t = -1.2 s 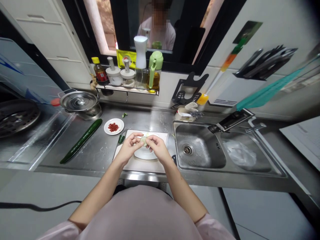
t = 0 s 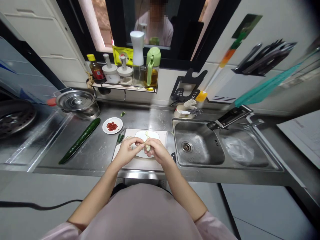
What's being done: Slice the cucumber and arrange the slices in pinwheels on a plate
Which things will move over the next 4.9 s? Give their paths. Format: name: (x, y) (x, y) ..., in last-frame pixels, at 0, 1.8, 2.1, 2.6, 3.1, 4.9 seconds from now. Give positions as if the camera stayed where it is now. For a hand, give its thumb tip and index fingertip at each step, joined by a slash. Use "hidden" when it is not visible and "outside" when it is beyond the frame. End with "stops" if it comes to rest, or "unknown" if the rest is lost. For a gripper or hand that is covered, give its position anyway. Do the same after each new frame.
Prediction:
thin cucumber slices: (147, 147) (147, 137) stops
left hand: (144, 145)/(144, 145) (145, 137)/(144, 134) (144, 135)/(144, 133) stops
right hand: (145, 142)/(146, 145) (150, 135)/(150, 136) (151, 134)/(150, 134) (150, 132)/(150, 133) (150, 133)/(152, 131) (151, 141)/(152, 143)

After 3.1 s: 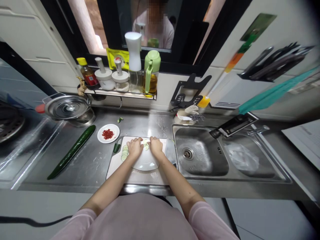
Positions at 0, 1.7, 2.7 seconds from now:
right hand: (149, 142)/(150, 140) (150, 152)/(150, 154) (152, 164)/(152, 166)

